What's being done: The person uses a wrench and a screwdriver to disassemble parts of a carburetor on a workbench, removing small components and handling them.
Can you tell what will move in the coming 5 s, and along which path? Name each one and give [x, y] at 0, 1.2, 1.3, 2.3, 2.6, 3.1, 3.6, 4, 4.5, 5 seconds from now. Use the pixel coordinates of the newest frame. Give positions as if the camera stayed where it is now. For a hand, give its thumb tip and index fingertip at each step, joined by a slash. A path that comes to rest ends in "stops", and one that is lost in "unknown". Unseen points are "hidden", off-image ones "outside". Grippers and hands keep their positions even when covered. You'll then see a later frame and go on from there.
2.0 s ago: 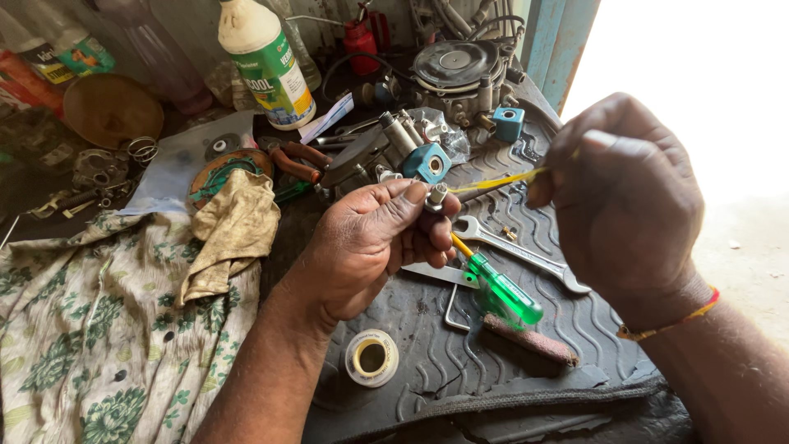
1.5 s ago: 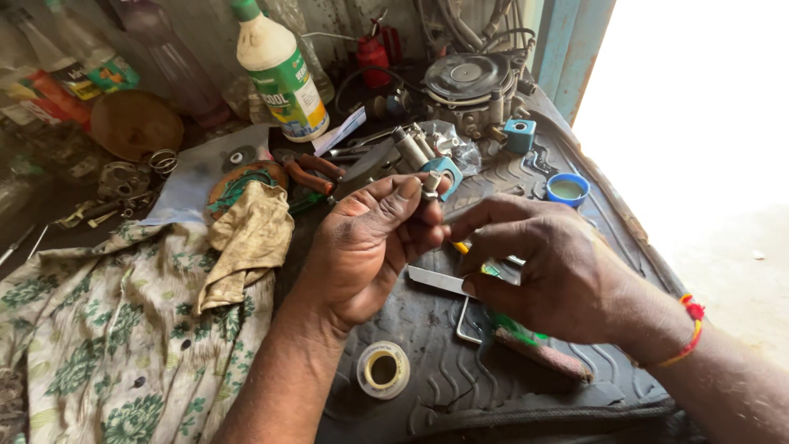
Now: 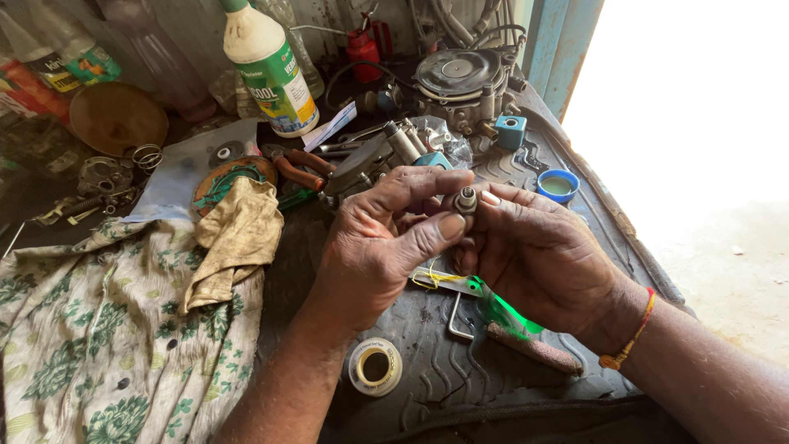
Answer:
metal carburetor body with blue solenoid: [388, 153] [388, 153] [388, 153] [388, 153] [401, 165] [390, 162] stops
small metal bolt: [466, 200] [467, 202] [467, 201] [470, 180] [465, 175] [450, 182] [450, 178] [445, 176] stops
left hand: [459, 225]/[466, 181] [467, 230]/[467, 186] [462, 227]/[461, 185] [404, 190]/[380, 142] [420, 207]/[397, 148] [427, 209]/[417, 167] [426, 211]/[417, 167] stops
right hand: [493, 195]/[462, 201] [490, 201]/[476, 195] [494, 201]/[476, 188] [486, 183]/[483, 170] [477, 176]/[480, 165] [466, 178]/[467, 167] [462, 184]/[464, 168] [453, 181]/[459, 163] [443, 181]/[450, 161] [448, 179]/[450, 165]

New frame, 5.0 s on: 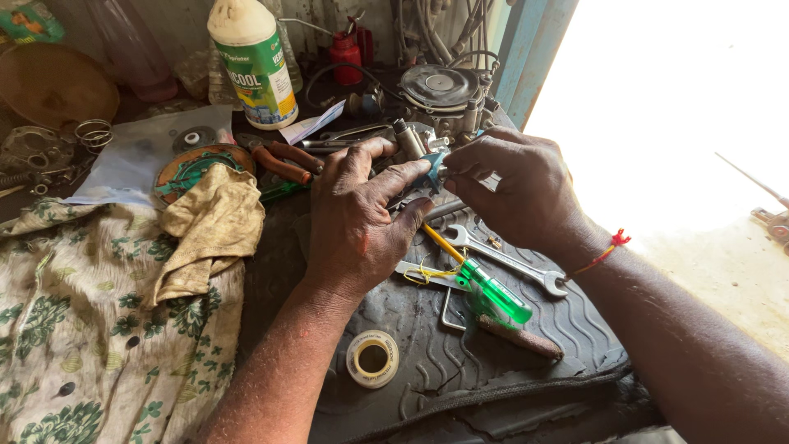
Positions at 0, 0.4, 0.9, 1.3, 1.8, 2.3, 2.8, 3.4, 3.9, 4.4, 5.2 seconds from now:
right hand: [446, 178]/[450, 165] [446, 176]/[452, 165] [442, 178]/[458, 174] [438, 169]/[457, 164] [436, 155]/[471, 179] [451, 189]/[464, 159] [447, 180]/[457, 172] [438, 179]/[455, 168] [442, 177]/[456, 165] [443, 176]/[453, 166] [435, 173]/[481, 189]

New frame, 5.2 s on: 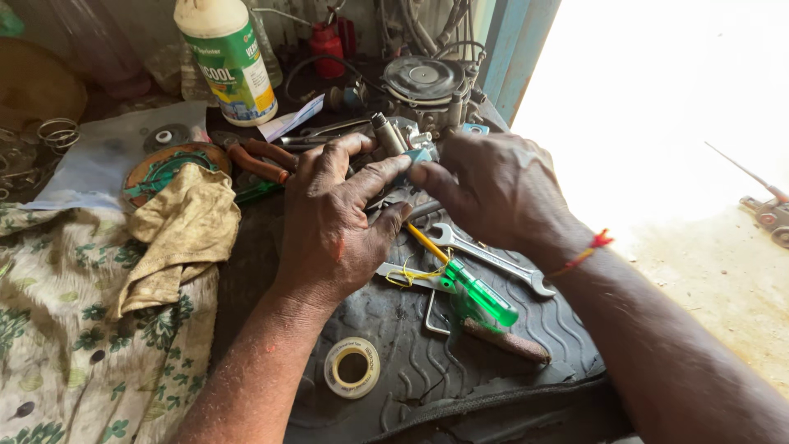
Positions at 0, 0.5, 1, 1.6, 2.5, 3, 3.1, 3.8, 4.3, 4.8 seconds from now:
left hand: [407, 211]/[402, 158] [403, 203]/[375, 141] [405, 206]/[401, 147] stops
right hand: [416, 172]/[465, 188] [422, 212]/[415, 144] [403, 197]/[428, 173] [400, 181]/[441, 174] [416, 178]/[459, 200] [402, 171]/[435, 171] [410, 169]/[443, 190] [420, 168]/[455, 189] [404, 169]/[435, 173] [410, 167]/[457, 195]

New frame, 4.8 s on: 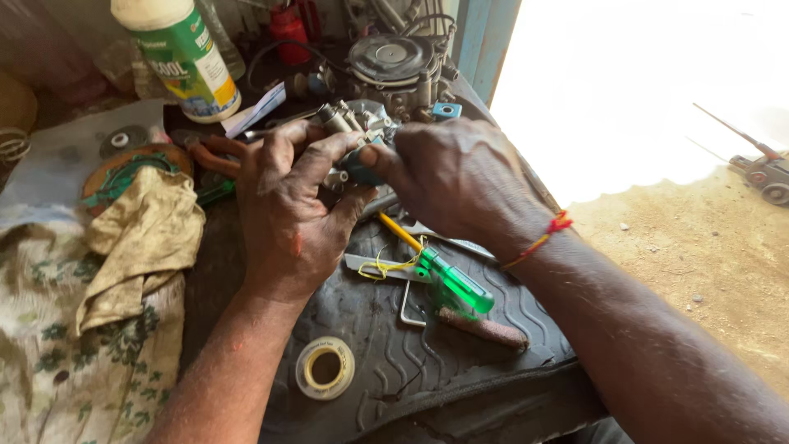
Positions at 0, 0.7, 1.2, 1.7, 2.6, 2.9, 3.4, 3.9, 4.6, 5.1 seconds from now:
left hand: [375, 192]/[357, 133] [374, 191]/[360, 134] [373, 194]/[357, 133] [375, 193]/[357, 134] [375, 193]/[358, 135] [376, 194]/[361, 124] [377, 191]/[361, 126] [382, 203]/[362, 132] [383, 193]/[349, 139] [383, 194]/[352, 154]
right hand: [375, 158]/[429, 184] [372, 161]/[405, 152] [375, 148]/[415, 175] [368, 155]/[399, 161] [375, 155]/[403, 150] [379, 144]/[409, 170] [383, 150]/[416, 173] [370, 158]/[403, 164] [365, 160]/[398, 178] [367, 161]/[401, 172]

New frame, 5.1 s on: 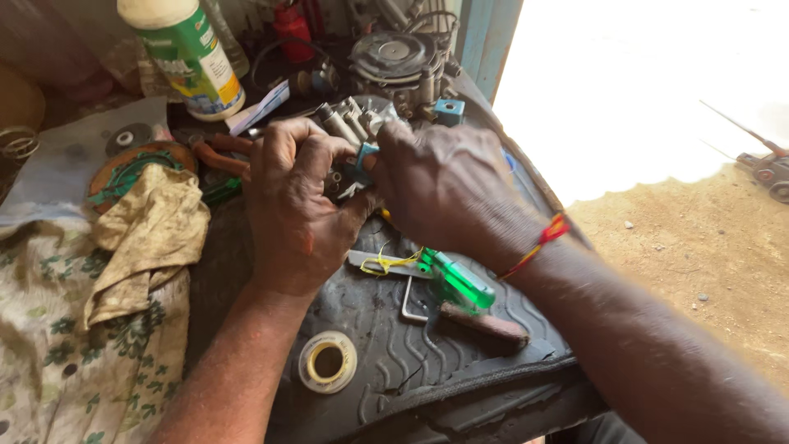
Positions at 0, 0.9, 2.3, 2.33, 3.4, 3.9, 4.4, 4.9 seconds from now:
metal carburetor body with blue solenoid: [348, 138] [350, 136] [346, 148] [343, 145] [344, 146] [344, 149] stops
small metal bolt: hidden [381, 162] [381, 162] [381, 162] [383, 165] [382, 174] [376, 176] [375, 188]
silver open-ended wrench: hidden [471, 250] [336, 58] [338, 55] [393, 130] [381, 157] [392, 170] [409, 172]
left hand: [386, 193]/[354, 153] [388, 193]/[358, 128] [386, 197]/[353, 135] [387, 198]/[355, 137] [393, 200]/[364, 129] [396, 206]/[360, 136] [391, 207]/[361, 132] [370, 204]/[327, 113]
right hand: [370, 160]/[403, 171] [434, 241]/[457, 228] [378, 152]/[369, 146] [376, 149]/[378, 142] [398, 149]/[410, 139] [397, 160]/[395, 150] [393, 169]/[410, 180] [412, 174]/[430, 172]

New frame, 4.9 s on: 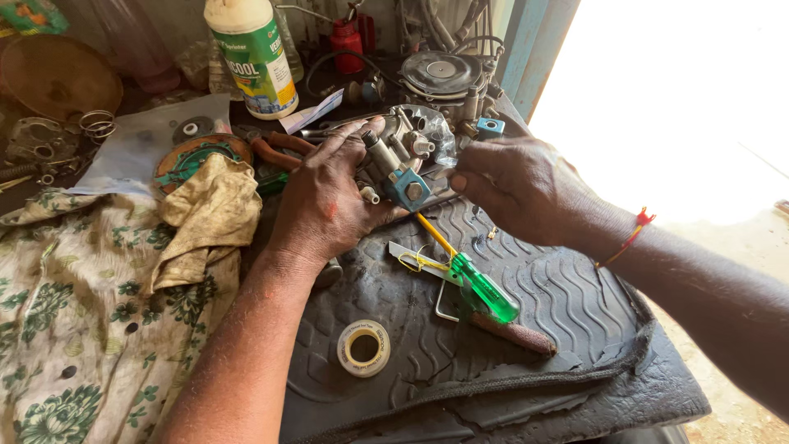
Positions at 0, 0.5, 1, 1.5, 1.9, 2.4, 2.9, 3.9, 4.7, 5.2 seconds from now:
metal carburetor body with blue solenoid: [387, 158] [388, 160] [388, 159] [386, 155] [387, 154] [392, 146] [387, 154] [395, 154] [395, 139] [350, 127]
small metal bolt: [414, 191] [419, 189] [417, 189] [414, 189] hidden hidden hidden hidden [422, 148] [365, 139]
silver open-ended wrench: [454, 175] [426, 171] [468, 141] [456, 144] [488, 179] [490, 176] [497, 181] [495, 191] [555, 97] [421, 202]
left hand: [408, 205]/[378, 120] [423, 207]/[377, 121] [419, 191]/[367, 123] [417, 182]/[358, 127] [396, 187]/[362, 125] [400, 187]/[360, 129] [399, 208]/[359, 125] [408, 204]/[381, 109] [424, 165]/[399, 114] [398, 154]/[346, 110]
right hand: [451, 181]/[467, 180] [418, 178]/[428, 168] [420, 186]/[433, 176] [411, 179]/[445, 147] [394, 189]/[438, 179] [396, 171]/[436, 191] [406, 202]/[433, 185] [402, 195]/[434, 181] [558, 73]/[544, 74] [406, 222]/[445, 227]

